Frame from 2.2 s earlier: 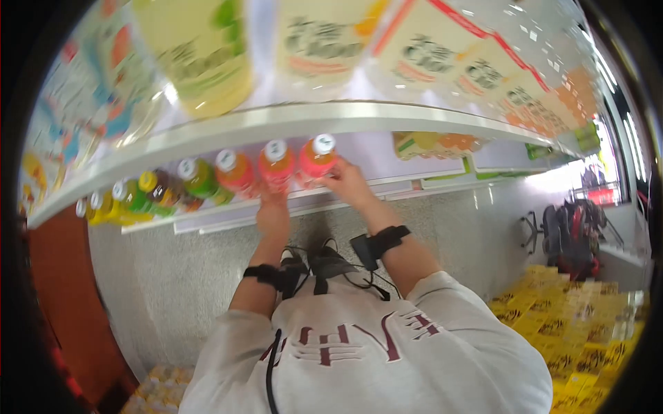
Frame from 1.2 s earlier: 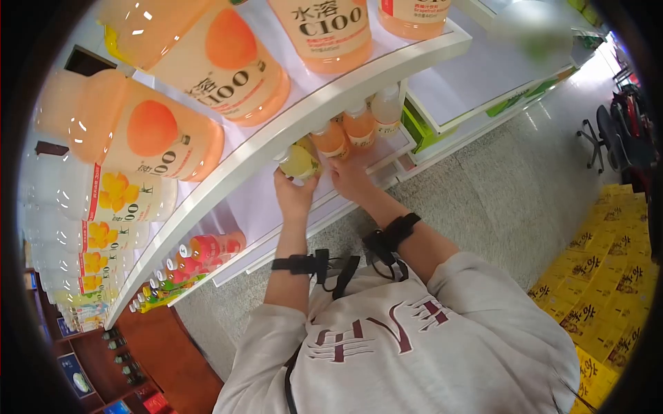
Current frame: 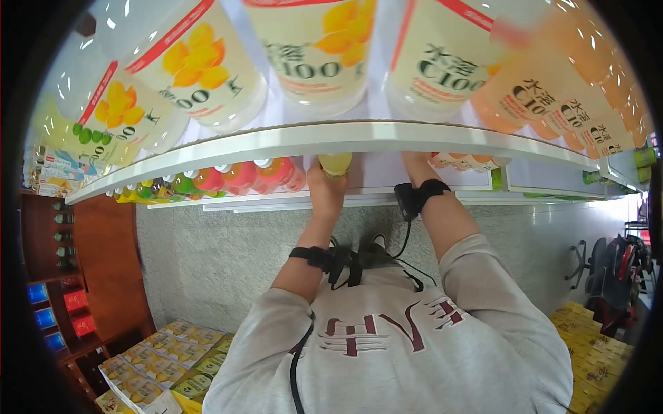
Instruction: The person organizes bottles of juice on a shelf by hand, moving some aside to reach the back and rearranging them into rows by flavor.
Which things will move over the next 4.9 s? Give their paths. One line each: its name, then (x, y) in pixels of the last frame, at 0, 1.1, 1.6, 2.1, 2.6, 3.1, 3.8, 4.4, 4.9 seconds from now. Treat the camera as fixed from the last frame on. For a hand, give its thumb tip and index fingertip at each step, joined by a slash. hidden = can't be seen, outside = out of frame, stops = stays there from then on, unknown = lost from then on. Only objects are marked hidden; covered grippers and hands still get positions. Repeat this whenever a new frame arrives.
pale lime juice bottle: (335, 162) (328, 162) (326, 160) (325, 157) (326, 165) (320, 164) stops
left hand: (347, 172)/(333, 158) (334, 189)/(310, 170) (340, 182)/(313, 170) (341, 172)/(314, 159) (340, 181)/(311, 165) (335, 185)/(305, 169) (335, 189)/(308, 169) (335, 182)/(305, 170) (332, 183)/(307, 176)
right hand: (403, 124)/(406, 122) (353, 186)/(361, 162) (353, 186)/(362, 160) (354, 188)/(362, 164) (357, 187)/(367, 164) (356, 185)/(363, 156) (351, 182)/(349, 156) (353, 188)/(362, 160) (348, 187)/(362, 160)

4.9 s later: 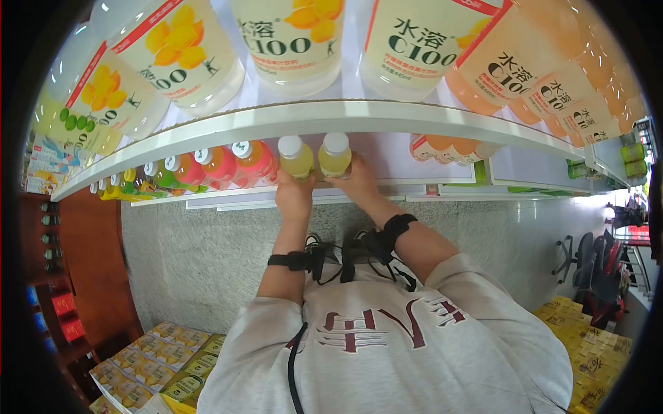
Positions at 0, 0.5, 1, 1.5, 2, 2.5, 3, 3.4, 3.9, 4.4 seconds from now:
orange grapefruit juice bottle: (438, 146) (438, 146) (438, 146) (438, 140) (396, 153) (371, 155) stops
orange grapefruit juice bottle: hidden hidden hidden (458, 129) (458, 129) (458, 129) (458, 129) (449, 132) (436, 136) (423, 141)
left hand: (313, 175)/(288, 169) (317, 173)/(293, 161) (386, 175)/(378, 163) (438, 151)/(429, 130) (392, 164)/(378, 144) (371, 168)/(356, 146) (354, 171)/(348, 165) (359, 186)/(356, 181) (332, 193)/(331, 186) (321, 186)/(322, 179)
right hand: (328, 180)/(342, 153) (332, 181)/(347, 156) (429, 162)/(428, 163) (452, 180)/(450, 179) (400, 170)/(402, 159) (368, 179)/(376, 152) (413, 145)/(424, 136) (407, 122)/(430, 121) (403, 118)/(426, 119) (398, 145)/(421, 135)

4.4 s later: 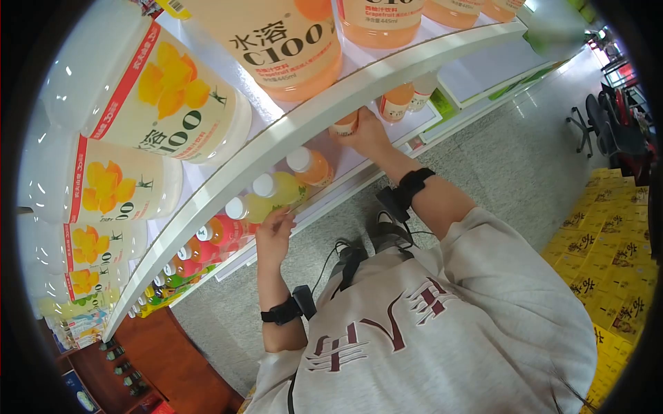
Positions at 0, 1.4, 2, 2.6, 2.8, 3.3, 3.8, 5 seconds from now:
orange grapefruit juice bottle: (346, 123) (326, 160) (350, 148) (412, 118) stops
orange grapefruit juice bottle: (396, 101) (396, 101) (396, 101) (396, 101) (395, 92) (394, 99) (369, 124) (393, 124)
left hand: (289, 217)/(288, 209) (283, 230)/(280, 219) (298, 232)/(295, 222) (403, 119)/(384, 100) (413, 99)/(393, 81) (412, 104)/(386, 98) (389, 143)/(365, 132) (342, 39)/(330, 25)
right hand: (336, 136)/(353, 112) (338, 172)/(344, 140) (345, 168)/(349, 138) (434, 128)/(428, 119) (438, 130)/(431, 122) (406, 125)/(410, 94) (377, 144)/(373, 120) (410, 105)/(408, 97)

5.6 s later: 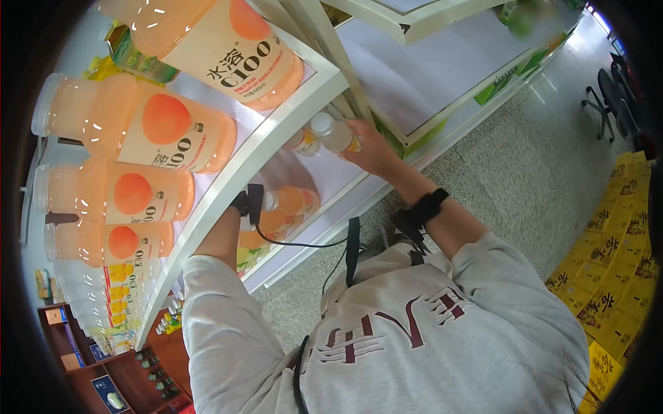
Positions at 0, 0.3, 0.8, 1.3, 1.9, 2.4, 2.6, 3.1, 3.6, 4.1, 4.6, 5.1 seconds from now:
cloudy white lemon juice bottle: (336, 134) (333, 133) (335, 132) (334, 133) (333, 133) (333, 131) (333, 132) (332, 156) stops
cloudy white lemon juice bottle: (304, 142) (304, 142) (306, 146) (303, 165) (313, 178) (314, 180) (314, 181) (311, 180) (312, 180) (305, 181) stops
left hand: (286, 145)/(279, 124) (266, 149)/(263, 128) (266, 170)/(265, 145) (295, 175)/(290, 148) (301, 190)/(299, 169) (300, 190)/(295, 171) (301, 190)/(296, 171) (304, 191)/(302, 168) (306, 190)/(303, 168) (253, 208)/(241, 189) (214, 290)/(208, 286) (199, 332)/(194, 334)
right hand: (343, 152)/(348, 123) (337, 153)/(342, 123) (339, 152)/(343, 124) (337, 154)/(341, 123) (336, 154)/(342, 124) (336, 155)/(340, 125) (338, 155)/(341, 126) (338, 176)/(335, 146) (341, 175)/(334, 145) (362, 154)/(353, 131) (372, 162)/(371, 156) (333, 209)/(339, 208)

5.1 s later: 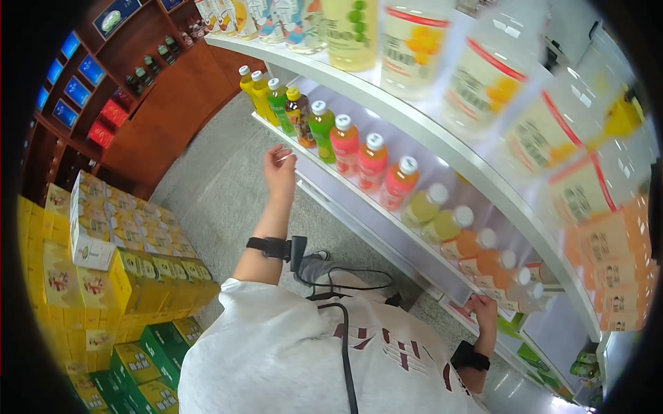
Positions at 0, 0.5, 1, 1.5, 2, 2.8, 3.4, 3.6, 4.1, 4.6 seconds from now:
left hand: (292, 157)/(282, 146) (267, 120)/(257, 114) (278, 122)/(264, 110) (276, 124)/(263, 117) (293, 134)/(282, 118) (289, 132)/(279, 114) (279, 137)/(274, 125) (290, 144)/(290, 132) (328, 157)/(322, 135) (321, 152)/(316, 132)
right hand: (474, 297)/(473, 300) (408, 260)/(408, 266) (385, 238)/(387, 244) (372, 248)/(375, 254) (322, 193)/(329, 190) (301, 141)/(317, 132) (293, 139)/(311, 133) (300, 157)/(311, 149) (333, 165)/(345, 162) (335, 166)/(348, 165)

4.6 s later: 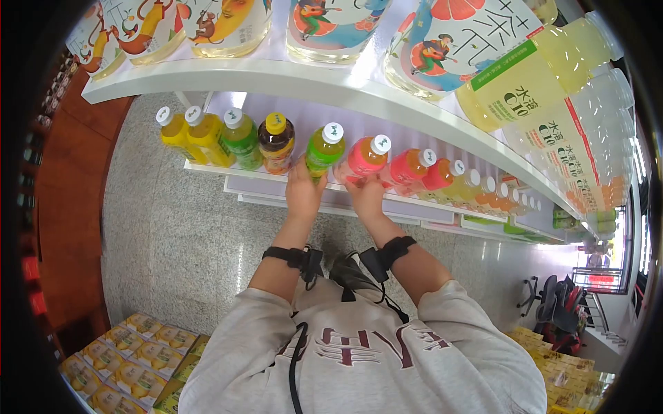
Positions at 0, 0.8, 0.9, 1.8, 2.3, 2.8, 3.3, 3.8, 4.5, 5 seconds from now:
pink label tea bottle: (366, 159) (351, 156) stops
pink label tea bottle: (408, 170) (408, 170) (408, 170) (408, 170) (408, 170) (392, 166) (385, 165) (384, 164) (381, 163) (377, 162)
pink label tea bottle: (438, 175) (438, 175) (438, 175) (438, 175) (434, 176) (432, 178) (429, 176) (422, 173) stops
left hand: (324, 176)/(305, 155) (319, 176)/(294, 155) (318, 176)/(293, 155) (315, 187)/(295, 172) (391, 194)/(381, 172) (383, 188)/(367, 169) (375, 190)/(358, 170) (372, 193)/(353, 172) (369, 189)/(353, 170) (367, 189)/(352, 172)
right hand: (346, 182)/(359, 175) (332, 179)/(345, 169) (333, 179)/(346, 169) (332, 178)/(349, 170) (405, 201)/(409, 197) (404, 193)/(414, 183) (400, 189)/(409, 184) (395, 188)/(407, 176) (384, 188)/(399, 178) (389, 192)/(404, 180)

